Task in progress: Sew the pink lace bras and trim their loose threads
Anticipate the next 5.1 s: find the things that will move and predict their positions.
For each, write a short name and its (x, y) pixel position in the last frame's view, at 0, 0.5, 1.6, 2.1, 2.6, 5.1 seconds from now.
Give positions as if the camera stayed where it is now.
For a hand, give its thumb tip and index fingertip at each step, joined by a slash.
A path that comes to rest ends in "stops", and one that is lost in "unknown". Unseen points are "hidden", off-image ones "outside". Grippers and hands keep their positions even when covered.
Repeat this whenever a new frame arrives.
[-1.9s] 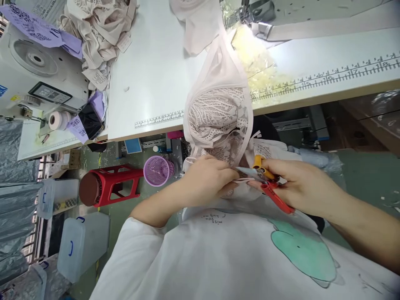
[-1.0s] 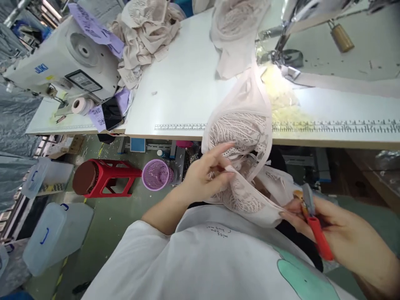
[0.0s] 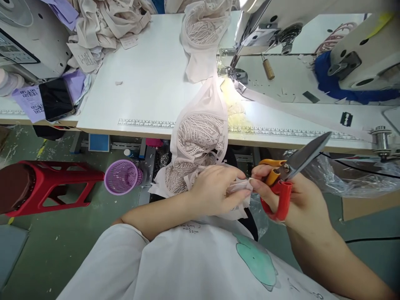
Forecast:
scissors with red and yellow handles: (285, 172) (273, 173) (251, 200) (244, 221) (234, 207) (227, 160)
pink lace bra: (201, 160) (203, 158) (205, 159) (205, 157) (204, 162) (178, 147)
left hand: (249, 189)/(244, 180) (253, 189)/(235, 190) (252, 186)/(228, 184) (237, 182)/(225, 181) (208, 185)/(209, 172) (117, 102)/(115, 103)
right hand: (251, 182)/(255, 180) (270, 195)/(249, 185) (245, 205)/(256, 216) (241, 217)/(241, 218) (236, 204)/(236, 209) (206, 166)/(218, 165)

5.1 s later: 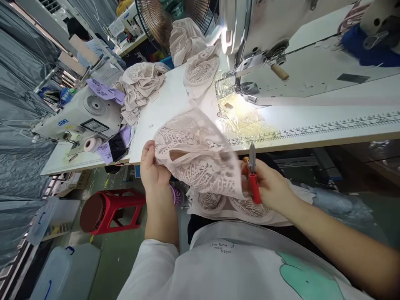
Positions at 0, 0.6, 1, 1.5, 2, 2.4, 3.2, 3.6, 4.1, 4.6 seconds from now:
scissors with red and yellow handles: (252, 172) (314, 189) (298, 192) (283, 195) (247, 227) (257, 177) (228, 174) (222, 173) (225, 176) hidden
pink lace bra: (200, 167) (228, 179) (228, 185) (229, 191) (228, 205) (222, 200) (225, 200) (223, 201) (225, 203) (217, 202)
pink lace bra: (201, 71) (201, 71) (202, 92) (204, 113) (199, 119) stops
left hand: (153, 145)/(152, 145) (194, 178)/(189, 159) unknown
right hand: (231, 180)/(245, 178) (265, 202)/(273, 209) unknown

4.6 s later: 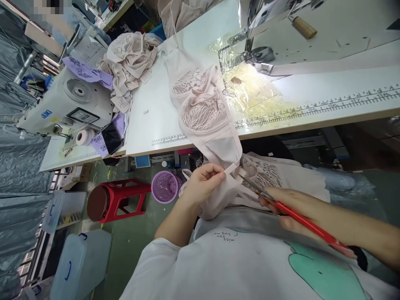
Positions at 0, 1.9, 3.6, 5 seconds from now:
pink lace bra: (224, 193) (236, 196) (249, 199) (258, 203)
left hand: (230, 173)/(223, 178) (230, 188)/(229, 194) (244, 181)/(244, 152) (274, 177)/(262, 181)

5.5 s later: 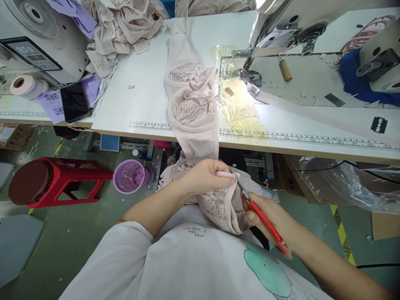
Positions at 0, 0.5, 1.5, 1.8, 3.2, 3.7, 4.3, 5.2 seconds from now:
scissors with red and yellow handles: (251, 203) (253, 202) (256, 200) (257, 202) (245, 201) (219, 218) (220, 267) hidden
pink lace bra: (220, 204) (221, 203) (223, 204) (224, 206) (221, 202) (204, 194) (206, 207) (222, 208)
left hand: (240, 184)/(225, 183) (237, 184)/(222, 185) (232, 195)/(214, 189) (235, 193)/(217, 190) (231, 185)/(213, 181) (217, 176)/(209, 172) (214, 193)/(213, 186) (237, 184)/(225, 183)

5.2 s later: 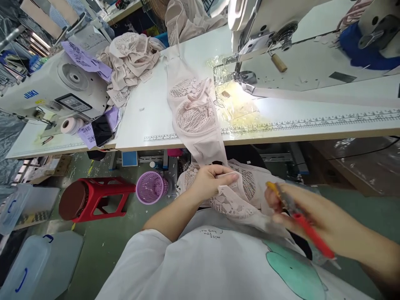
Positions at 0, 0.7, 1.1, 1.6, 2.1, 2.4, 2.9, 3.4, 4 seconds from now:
scissors with red and yellow handles: hidden (276, 196) (275, 196) (273, 195) (277, 203) (262, 182) (277, 181) (282, 187) (283, 190)
pink lace bra: (236, 202) (240, 201) (240, 201) (239, 200) (238, 198) (233, 192) (240, 198) (243, 199) (244, 200)
left hand: (244, 176)/(237, 179) (250, 180)/(237, 183) (249, 180)/(237, 183) (247, 178)/(235, 183) (247, 173)/(238, 176) (232, 165)/(239, 165) (246, 173)/(241, 180) (258, 180)/(240, 184) (259, 184)/(240, 184)

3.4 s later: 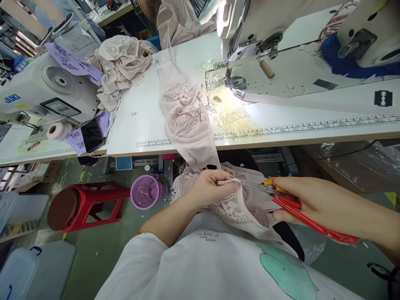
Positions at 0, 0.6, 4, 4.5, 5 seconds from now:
scissors with red and yellow handles: (274, 193) (274, 196) (272, 218) hidden hidden
pink lace bra: (236, 207) (237, 207) (177, 194) stops
pink lace bra: (184, 110) (184, 110) (214, 177) (215, 183) (207, 192)
pink lace bra: (176, 22) (176, 22) (184, 39) (180, 83) (197, 98)
left hand: (250, 189)/(233, 191) (251, 193)/(233, 192) (188, 157)/(200, 147) (204, 208)/(215, 188) (182, 195)/(183, 181)
right hand: (264, 210)/(289, 204) (262, 212)/(293, 208) (255, 235)/(235, 214) unknown

